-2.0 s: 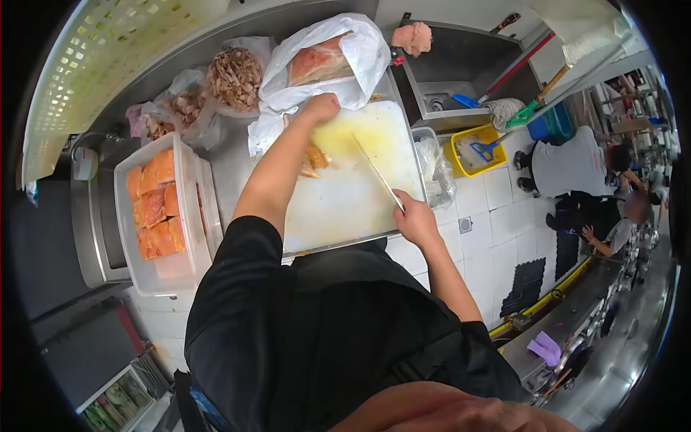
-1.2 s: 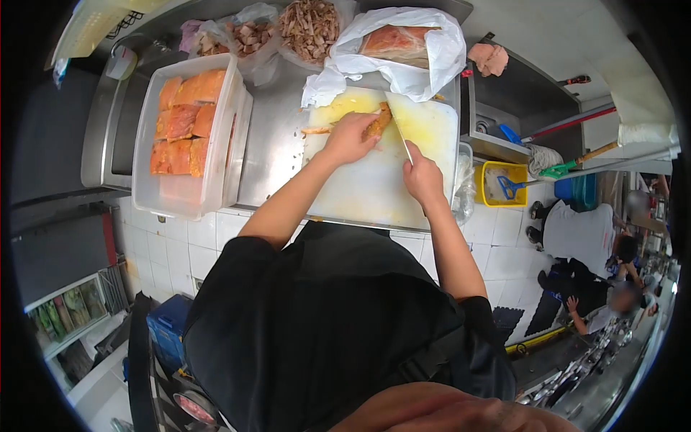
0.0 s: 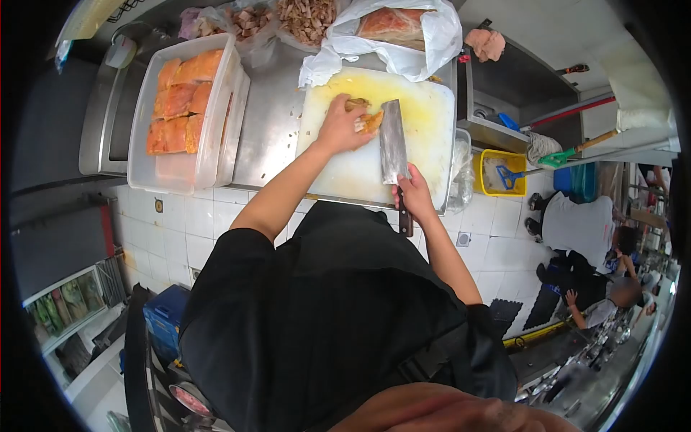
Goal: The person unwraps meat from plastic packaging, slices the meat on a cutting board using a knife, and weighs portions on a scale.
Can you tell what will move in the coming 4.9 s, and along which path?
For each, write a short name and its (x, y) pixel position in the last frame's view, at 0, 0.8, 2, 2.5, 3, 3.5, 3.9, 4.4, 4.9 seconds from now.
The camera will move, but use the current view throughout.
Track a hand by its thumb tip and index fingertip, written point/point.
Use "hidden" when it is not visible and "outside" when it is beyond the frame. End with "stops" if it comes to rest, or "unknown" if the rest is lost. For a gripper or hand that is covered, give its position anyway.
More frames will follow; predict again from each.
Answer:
cleaver with dark handle: (395, 160) (364, 146) (221, 11) (247, 11) (374, 114) (379, 137) stops
handful of meat scraps: (365, 117) (345, 86) outside hidden hidden hidden hidden hidden hidden
clear bag of meat trimmings: (214, 25) (214, 25) (214, 25) (214, 25) (214, 25) (210, 32) (229, 32) (226, 29) (209, 30)
left hand: (369, 135)/(364, 111) (353, 94)/(343, 77) outside (198, 20)/(198, 21) (157, 87)/(163, 88) (187, 59)/(193, 61) (199, 62)/(202, 62) (187, 42)/(191, 46) (178, 33)/(179, 26)
right hand: (398, 177)/(396, 165) (361, 145)/(359, 132) (201, 12)/(211, 0) (235, 12)/(242, 3) (365, 151)/(373, 131) (238, 25)/(246, 21) (236, 33)/(245, 27) (231, 3)/(238, 6) outside/(248, 1)

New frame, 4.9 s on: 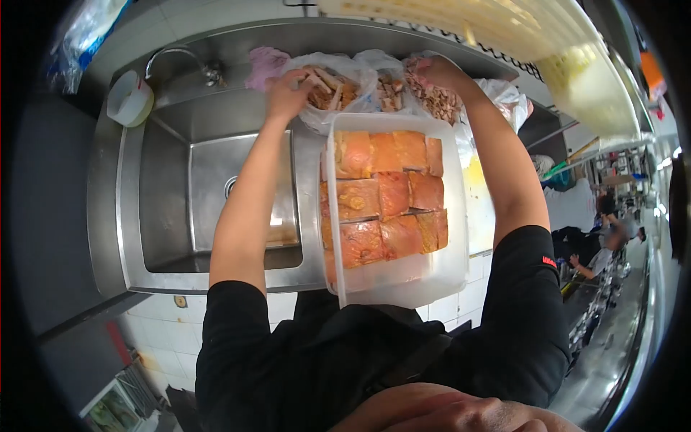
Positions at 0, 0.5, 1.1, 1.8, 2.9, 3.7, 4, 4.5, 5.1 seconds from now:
clear bag of meat trimmings: (330, 89) (339, 88) (348, 87) stops
clear bag of sliced meat strips: (436, 95) (436, 95) (441, 91) (446, 84) (441, 89) stops
white plastic bag: (505, 106) (505, 106) (505, 106) (505, 106) (505, 106) (505, 106) (505, 106) (507, 113) (484, 107)
large slab of pork: (500, 115) (500, 115) (500, 115) (500, 115) (500, 115) (500, 115) (500, 115) (488, 108) (484, 114)
left hand: (310, 85)/(303, 74) (464, 92)/(453, 74) (427, 113)/(423, 110) (452, 102)/(450, 101) (468, 171)/(458, 165) (491, 172)/(482, 162) (486, 159)/(481, 149) (497, 103)/(490, 93) (468, 90)/(461, 93)
right hand: (415, 72)/(417, 75) (510, 162)/(507, 162) (520, 211)/(515, 210) (453, 93)/(453, 90) (607, 260)/(607, 258) (600, 219)/(598, 217) (510, 240)/(504, 232) (519, 143)/(515, 132) (517, 105)/(514, 103)

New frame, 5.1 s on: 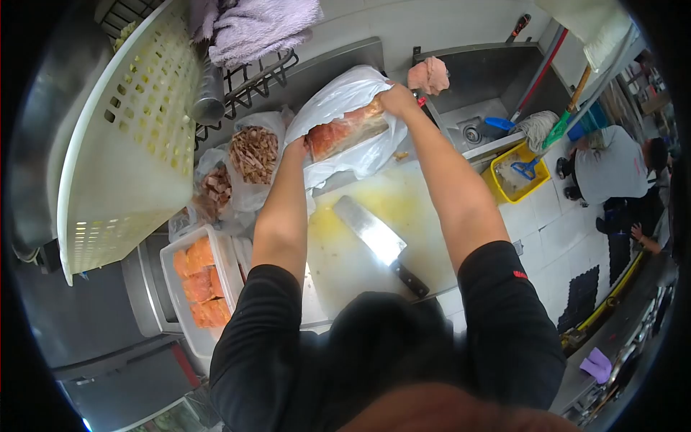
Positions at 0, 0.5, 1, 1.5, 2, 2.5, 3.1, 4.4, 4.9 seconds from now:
white plastic bag: (345, 121) (349, 125) (343, 125) (348, 145) stops
large slab of pork: (345, 131) (351, 134) (357, 145) (394, 183) (406, 199) (391, 228) stops
clear plastic wrap: (345, 131) (350, 134) (357, 145) (395, 183) (406, 196) (388, 226) (385, 222) (388, 227) (388, 227)
left hand: (311, 116)/(315, 121) (305, 122)/(311, 120) (316, 130)/(322, 128) (397, 169)/(364, 141) (408, 226)/(386, 190) (324, 215)/(355, 197) (306, 257)/(316, 241) (337, 354)/(334, 341) (195, 369)/(187, 362)
right hand: (377, 91)/(387, 86) (387, 93)/(389, 96) (389, 94)/(396, 92) (415, 154)/(436, 143) (426, 187)/(435, 173) (402, 247)/(401, 218) (417, 213)/(414, 209) (447, 304)/(449, 303) (382, 329)/(386, 329)

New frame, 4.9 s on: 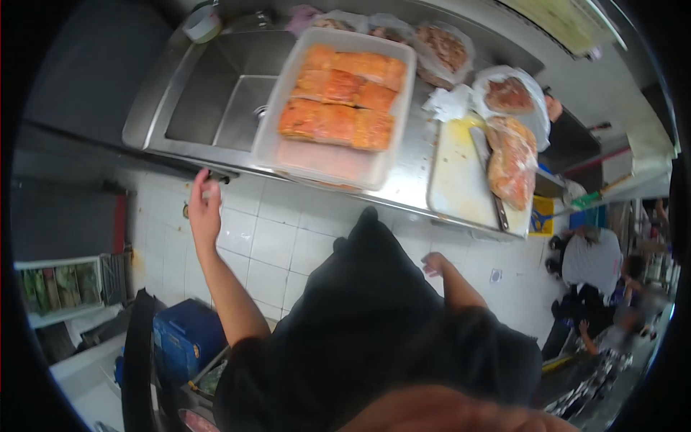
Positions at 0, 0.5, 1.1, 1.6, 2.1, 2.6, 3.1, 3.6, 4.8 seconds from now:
left hand: (215, 187)/(207, 171) (189, 54)/(217, 49) (257, 13)/(269, 19) (273, 21)/(279, 34) (276, 16)/(280, 19) (247, 21)/(250, 23) (244, 15)/(247, 18) (242, 19)/(245, 23) (246, 119)/(248, 126)
right hand: (420, 260)/(421, 263) (385, 221)/(387, 222) (287, 290)/(283, 294) (298, 258)/(298, 261) (280, 294)/(275, 298) (288, 289)/(284, 291) (291, 288)/(287, 289) (281, 294)/(278, 295) (293, 291)/(293, 295)

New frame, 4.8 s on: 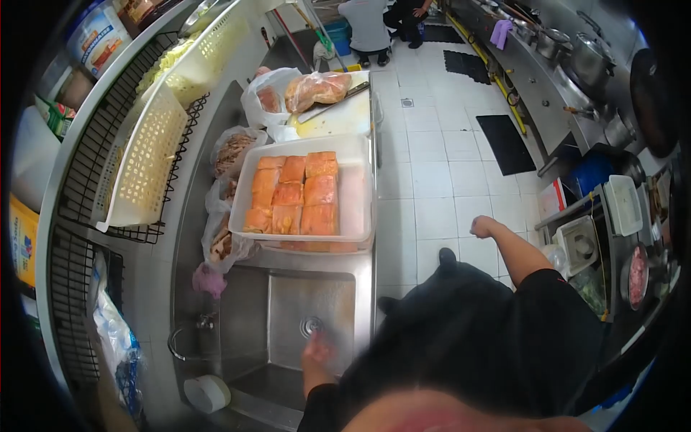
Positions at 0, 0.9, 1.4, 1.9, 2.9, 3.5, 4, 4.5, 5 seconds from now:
large slab of pork: (317, 91) (317, 91) (317, 91) (322, 85) (314, 69) (316, 95) (308, 104) (308, 134) (317, 146)
clear plastic wrap: (317, 90) (317, 90) (317, 90) (324, 84) (315, 67) (313, 90) (312, 102) (323, 94) (321, 125)
left hand: (315, 333)/(323, 334) (285, 353)/(262, 370) (305, 68)/(299, 62) (321, 75)/(315, 75) (322, 56)/(322, 60) (321, 75)/(302, 82) (304, 101)/(297, 107) (305, 122)/(305, 130) (326, 135)/(320, 139)
right hand: (472, 230)/(476, 232) (502, 206)/(504, 209) (469, 116)/(468, 119) (480, 117)/(478, 119) (325, 74)/(315, 71) (317, 80)/(322, 86) (318, 82)/(318, 86) (337, 66)/(336, 71) (336, 111)/(324, 114)

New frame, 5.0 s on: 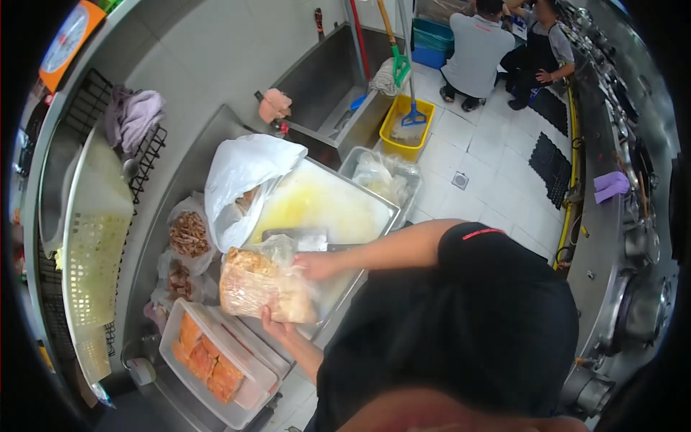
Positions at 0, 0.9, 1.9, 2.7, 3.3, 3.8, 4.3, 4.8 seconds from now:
large slab of pork: (268, 286) (262, 280) hidden (273, 269) (281, 272) (251, 284) (246, 308) (237, 298)
clear plastic wrap: (281, 268) (270, 183) hidden (354, 242) (347, 262) (330, 276) (362, 146) (363, 174)
left hand: (267, 307)/(269, 291) (256, 295)/(257, 266) unknown
right hand: (300, 272)/(286, 266) (282, 75)/(275, 80) unknown

